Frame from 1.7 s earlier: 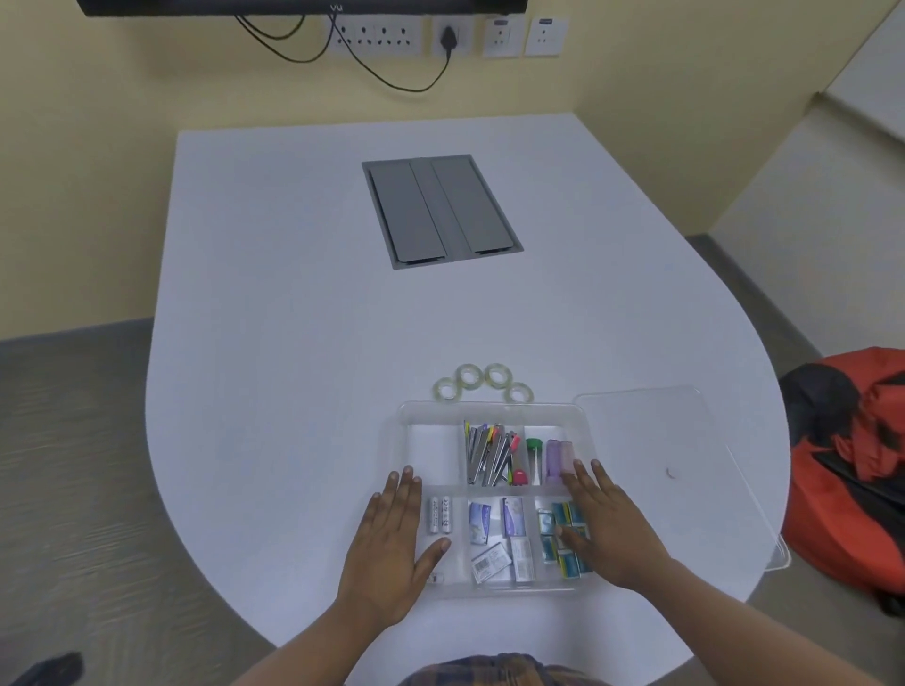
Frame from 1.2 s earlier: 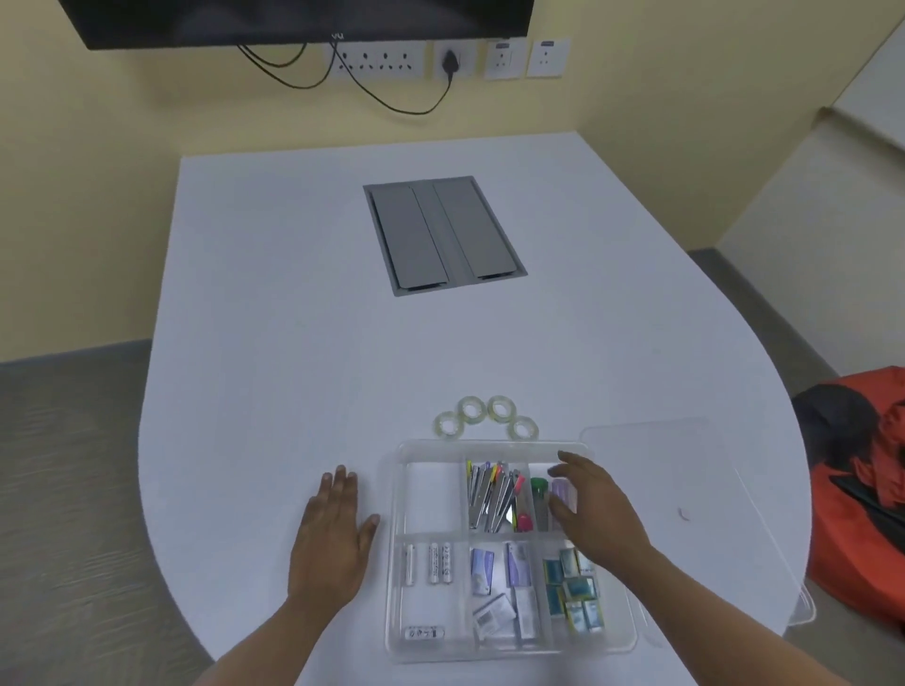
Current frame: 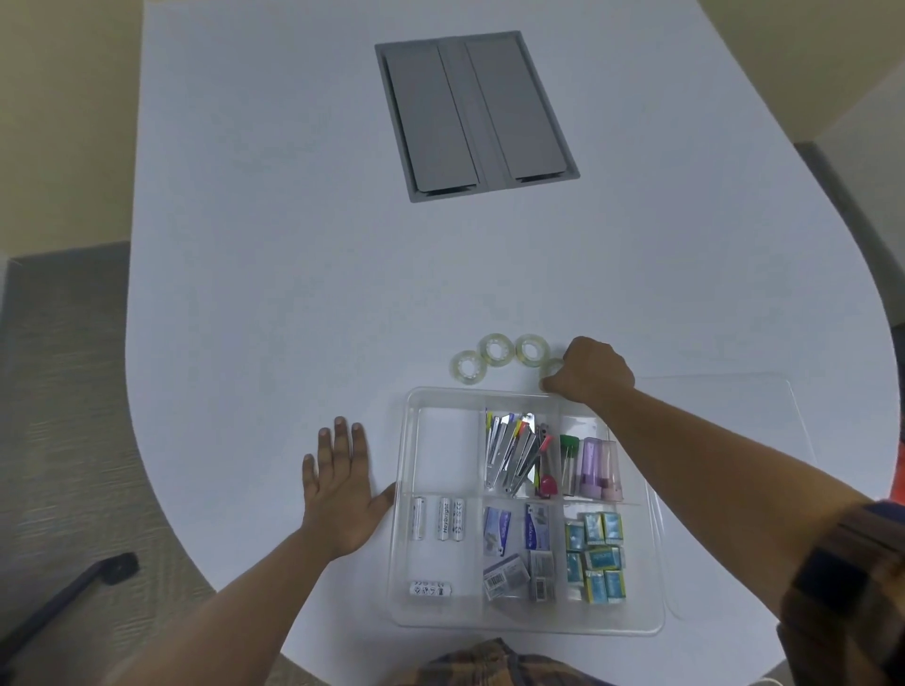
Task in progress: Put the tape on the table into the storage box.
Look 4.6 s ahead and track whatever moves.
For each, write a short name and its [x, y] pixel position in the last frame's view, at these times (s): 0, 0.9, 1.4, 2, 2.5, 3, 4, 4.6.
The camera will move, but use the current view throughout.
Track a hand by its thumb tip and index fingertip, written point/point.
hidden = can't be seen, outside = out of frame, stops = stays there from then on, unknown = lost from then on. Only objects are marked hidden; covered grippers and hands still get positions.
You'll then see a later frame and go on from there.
clear tape roll: [554, 371] [365, 396] [358, 390] [430, 435] [444, 442] [458, 449] stops
clear tape roll: [468, 366] [468, 366] [468, 366] [468, 366] [468, 366] [468, 366] [469, 370] [464, 401]
left hand: [395, 482]/[348, 427] [398, 479]/[346, 426] [371, 409]/[348, 371] [440, 460]/[425, 411] [453, 462]/[443, 453] [481, 396]/[469, 382] [470, 372]/[456, 353] [449, 365]/[440, 337]
right hand: [545, 388]/[568, 373] [475, 411]/[472, 400] [474, 441]/[468, 413] [490, 448]/[510, 389] [492, 452]/[510, 390] [493, 450]/[510, 393] [507, 426]/[521, 376] [506, 433]/[522, 373]

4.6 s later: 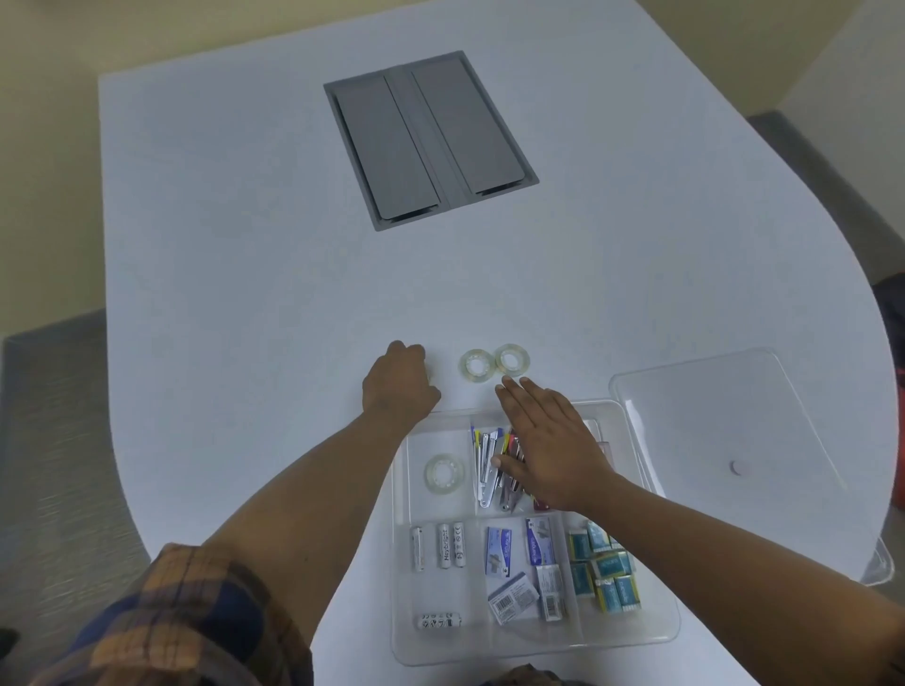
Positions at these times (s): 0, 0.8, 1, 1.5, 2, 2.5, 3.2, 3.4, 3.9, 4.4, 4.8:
clear tape roll: [450, 420] [445, 475] [443, 476] [427, 481] stops
clear tape roll: [512, 359] [512, 359] [512, 359] [508, 357] [510, 361] [472, 411] [441, 474] stops
clear tape roll: [477, 365] [477, 365] [477, 365] [477, 365] [477, 365] [477, 365] [477, 365] [471, 365] [479, 365] [439, 393] [434, 460]
left hand: [431, 387]/[418, 361] [443, 503]/[435, 466] [451, 489]/[441, 454] [383, 449]/[369, 426] [389, 462]/[358, 421] stops
right hand: [494, 450]/[502, 386] [492, 450]/[503, 388] [492, 449]/[501, 389] [495, 385]/[505, 362] [506, 382]/[504, 343] [461, 437]/[468, 388] [445, 433]/[442, 409] [470, 381]/[468, 364] [473, 388]/[484, 349] [437, 420]/[444, 377] [437, 480]/[434, 433]

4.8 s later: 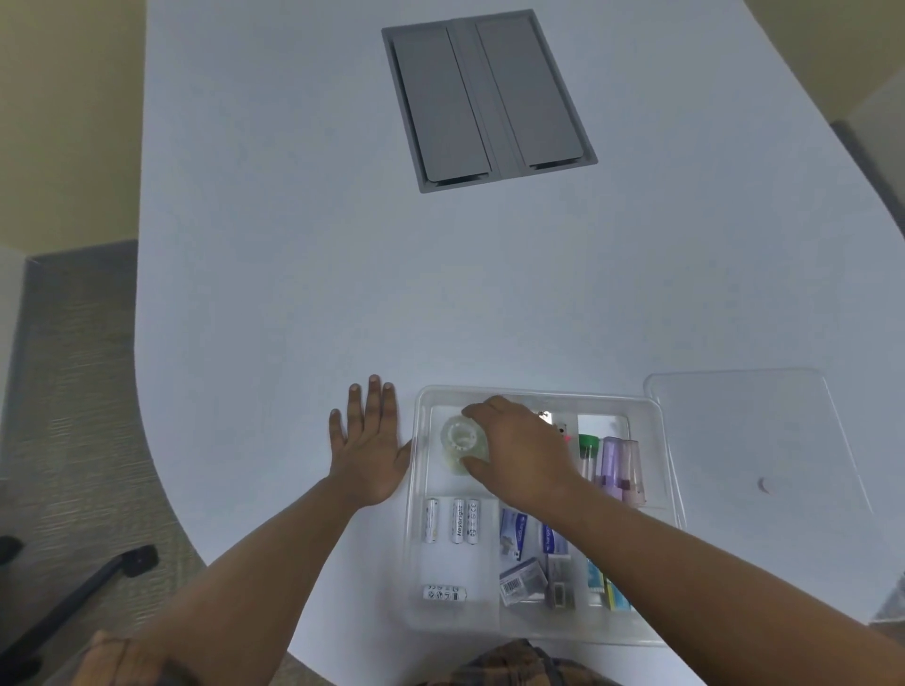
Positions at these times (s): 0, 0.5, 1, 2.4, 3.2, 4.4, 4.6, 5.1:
clear tape roll: [466, 451] [467, 450] [463, 449] [462, 439] [448, 423] [454, 427] stops
clear tape roll: [462, 436] [444, 417] [444, 417] [444, 417] hidden hidden hidden hidden
right hand: [462, 456]/[463, 409] [468, 460]/[465, 425] [445, 467]/[462, 416] [459, 459]/[456, 417] [437, 444]/[459, 417] [485, 457]/[480, 450] [461, 456]/[477, 446] [455, 461]/[479, 452]

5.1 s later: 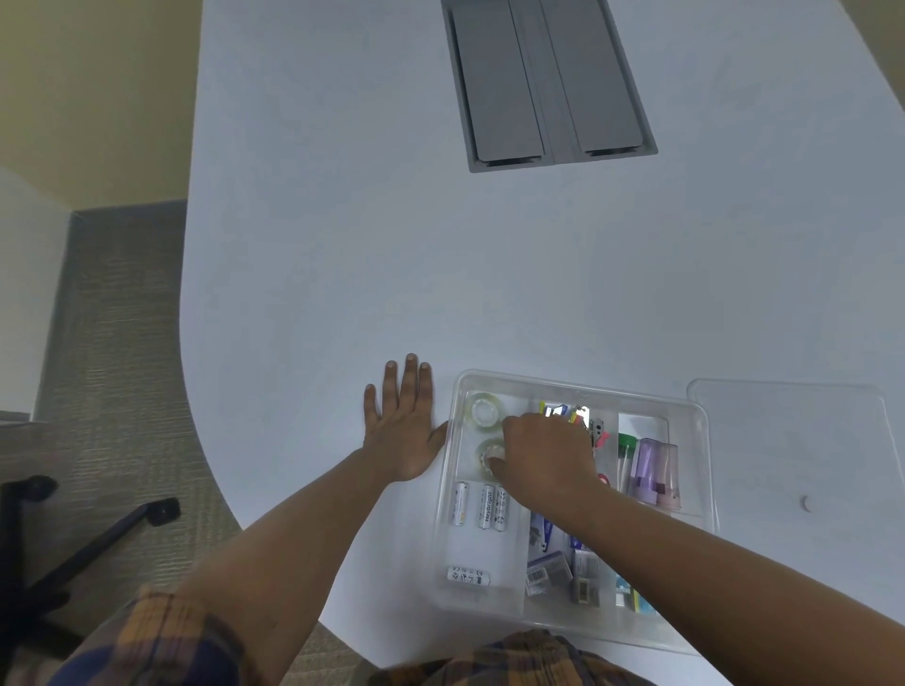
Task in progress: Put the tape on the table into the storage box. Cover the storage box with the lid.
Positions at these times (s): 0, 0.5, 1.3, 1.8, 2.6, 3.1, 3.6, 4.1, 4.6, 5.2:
clear plastic lid: [806, 502] [806, 502] [806, 502] [806, 502] [826, 494] [904, 451] [728, 432] [569, 463] [572, 486] [568, 489]
left hand: [450, 420]/[423, 364] [449, 419]/[423, 364] [443, 418]/[416, 369] [615, 521]/[606, 441] [824, 640]/[802, 561] [812, 515]/[777, 431] [570, 435]/[537, 365] [436, 482]/[450, 503] [482, 525]/[442, 453] [529, 566]/[476, 422]
right hand: [489, 447]/[513, 441] [513, 452]/[494, 421] [555, 494]/[540, 454] [739, 558]/[738, 546] [780, 620]/[786, 624] outside outside [711, 523]/[732, 485] [696, 565]/[721, 528] [625, 532]/[697, 440]

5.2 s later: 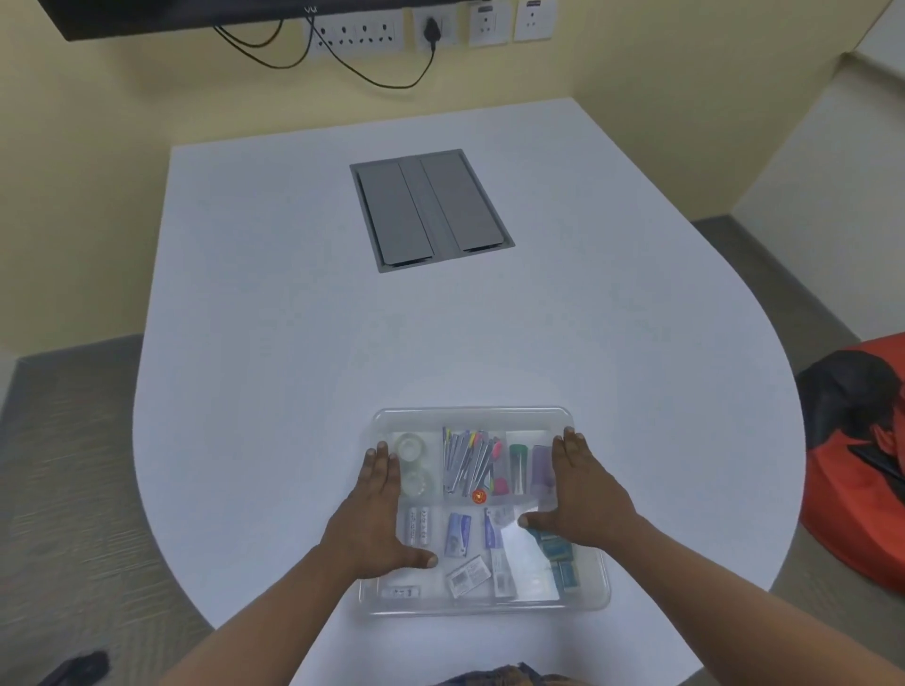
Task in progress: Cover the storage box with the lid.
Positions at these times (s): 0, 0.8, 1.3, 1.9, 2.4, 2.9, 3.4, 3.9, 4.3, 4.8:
clear plastic lid: [479, 499] [476, 492] [478, 492] [481, 487] [479, 459] stops
clear compartment storage box: [481, 511] [476, 504] [477, 502] [481, 497] [479, 469] stops
left hand: [440, 552]/[389, 446] [404, 506]/[381, 401] [391, 391]/[383, 427] [389, 385]/[378, 417] [392, 379]/[380, 408] [391, 537]/[386, 486] [395, 544]/[375, 473] [433, 514]/[375, 431] [423, 486]/[380, 430] [423, 486]/[381, 432]
right hand: [517, 513]/[561, 432] [535, 477]/[555, 412] [565, 404]/[575, 439] [561, 393]/[574, 426] [549, 386]/[554, 409] [577, 552]/[575, 515] [574, 555]/[586, 506] [534, 505]/[575, 428] [536, 491]/[575, 437] [537, 491]/[576, 437]

